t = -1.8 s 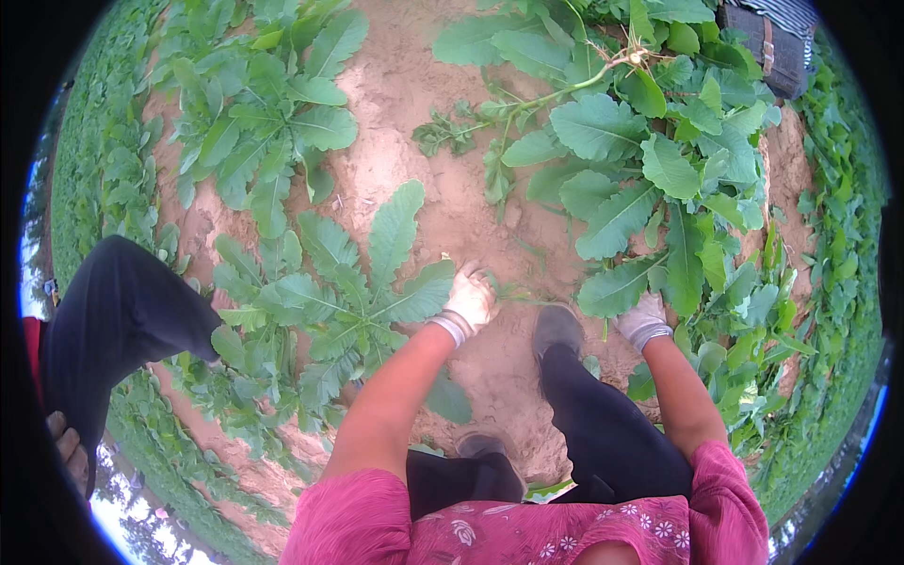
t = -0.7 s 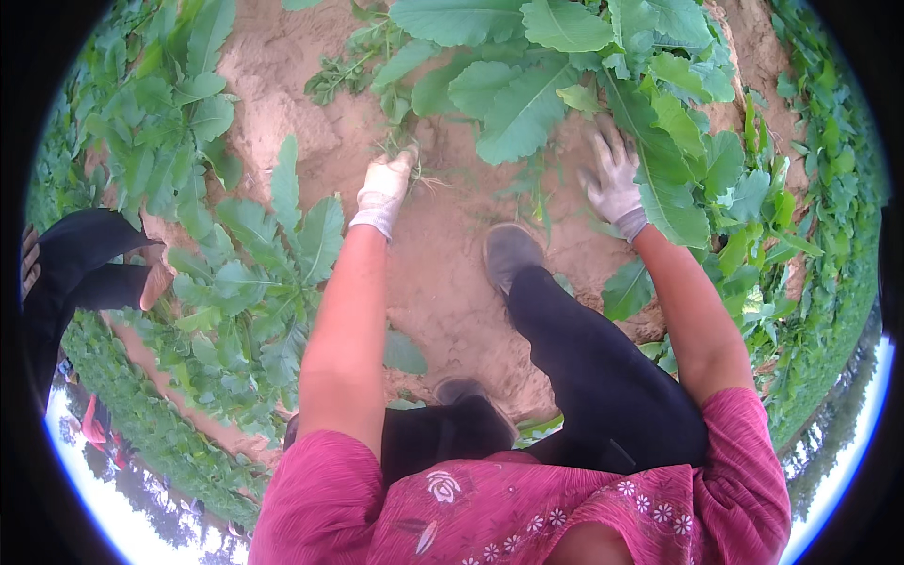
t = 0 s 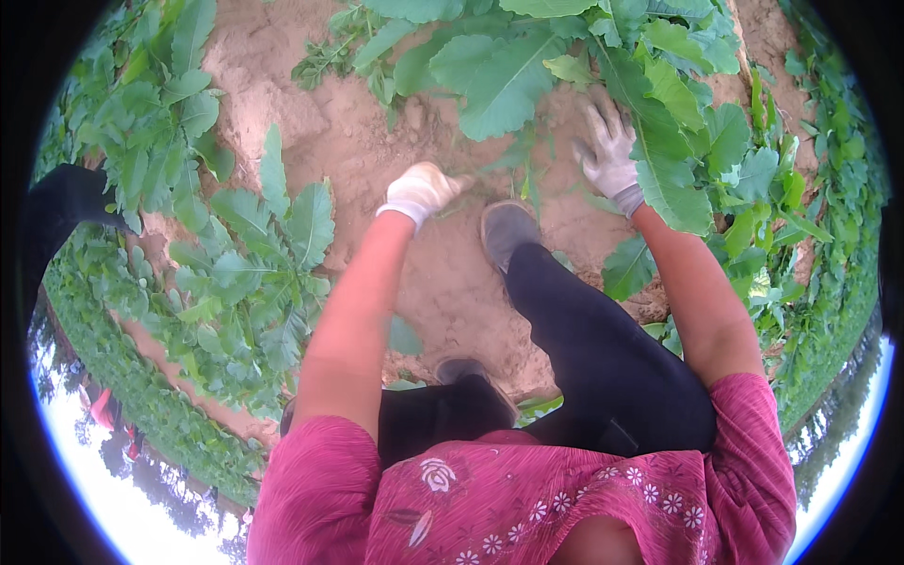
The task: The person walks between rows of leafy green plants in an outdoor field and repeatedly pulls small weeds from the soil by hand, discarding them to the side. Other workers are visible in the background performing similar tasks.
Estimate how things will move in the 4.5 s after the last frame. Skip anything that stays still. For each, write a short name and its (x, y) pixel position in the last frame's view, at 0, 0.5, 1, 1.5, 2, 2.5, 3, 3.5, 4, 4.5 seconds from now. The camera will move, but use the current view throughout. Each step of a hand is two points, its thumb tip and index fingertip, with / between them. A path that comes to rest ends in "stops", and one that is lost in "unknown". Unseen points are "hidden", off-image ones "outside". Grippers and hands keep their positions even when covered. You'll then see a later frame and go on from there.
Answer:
bunch of thin grassy weeds: (458, 192) (414, 135) (382, 88) (418, 134) (436, 134) (432, 91) (469, 126) (504, 162) (414, 132) (426, 96)
left hand: (464, 177)/(438, 182) (433, 161)/(417, 166) (409, 99)/(404, 103) (421, 112)/(415, 115) (434, 113)/(424, 113) (434, 59)/(429, 57) (446, 19)/(441, 9) (501, 169)/(481, 143) (449, 121)/(454, 137) (453, 83)/(461, 97)

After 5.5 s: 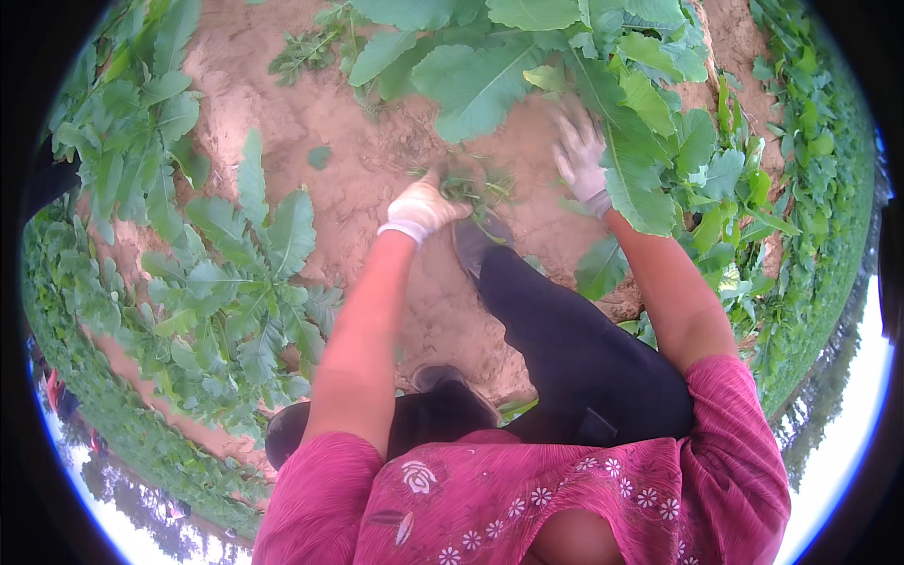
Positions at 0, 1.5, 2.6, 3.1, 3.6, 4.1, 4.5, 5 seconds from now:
bunch of thin grassy weeds: (472, 186) (390, 175) stops
broad-leaved light green weed: hidden hidden outside (399, 44) hidden hidden hidden hidden
left hand: (460, 198)/(436, 163) (351, 210)/(344, 181) (348, 214)/(344, 184) (351, 217)/(346, 192) (372, 270)/(372, 238) (377, 271)/(370, 247) (361, 563)/(345, 539) outside
right hand: (555, 151)/(558, 111) outside outside (416, 59)/(397, 35) (551, 224)/(534, 198) (546, 233)/(537, 192) (639, 318)/(628, 292) (780, 336)/(764, 308)

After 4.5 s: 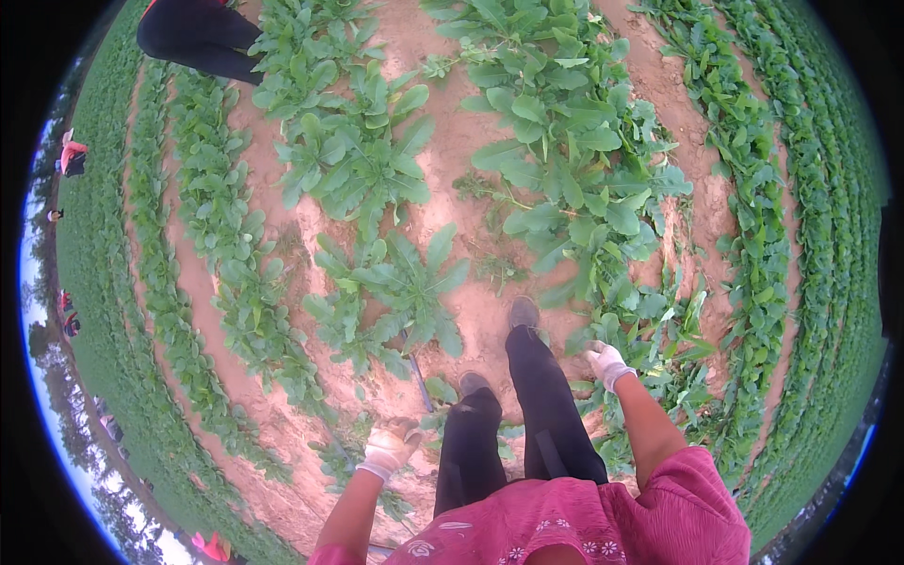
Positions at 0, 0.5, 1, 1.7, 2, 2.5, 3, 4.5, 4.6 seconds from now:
left hand: (419, 435)/(415, 422) (365, 483)/(362, 471) (344, 475)/(337, 460) (324, 375)/(321, 387) (275, 316)/(278, 320) (271, 245)/(276, 247) (235, 76)/(239, 88) outside outside
right hand: (584, 353)/(583, 346) (653, 373)/(651, 364) (693, 388)/(692, 375) (737, 210)/(739, 201) (709, 231)/(706, 233) (667, 124)/(665, 126) (652, 96)/(653, 94) outside outside

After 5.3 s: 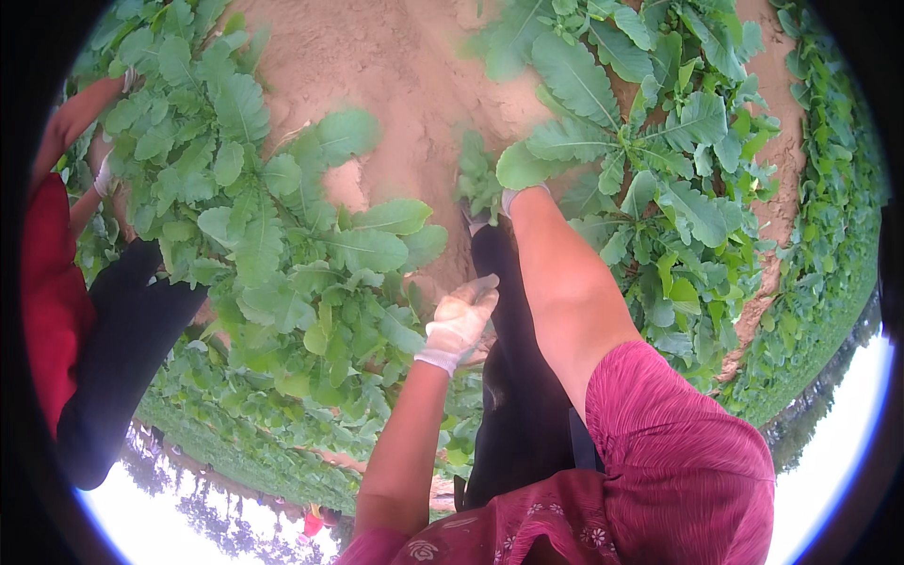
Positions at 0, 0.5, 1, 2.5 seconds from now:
small leafy weed with pale roots: (480, 178) (577, 278) hidden hidden
left hand: (493, 293)/(493, 280) (404, 395)/(402, 376) (273, 494)/(270, 468) (234, 7)/outside
right hand: (511, 166)/(511, 176) (574, 280)/(596, 219) (736, 358)/(731, 341) outside

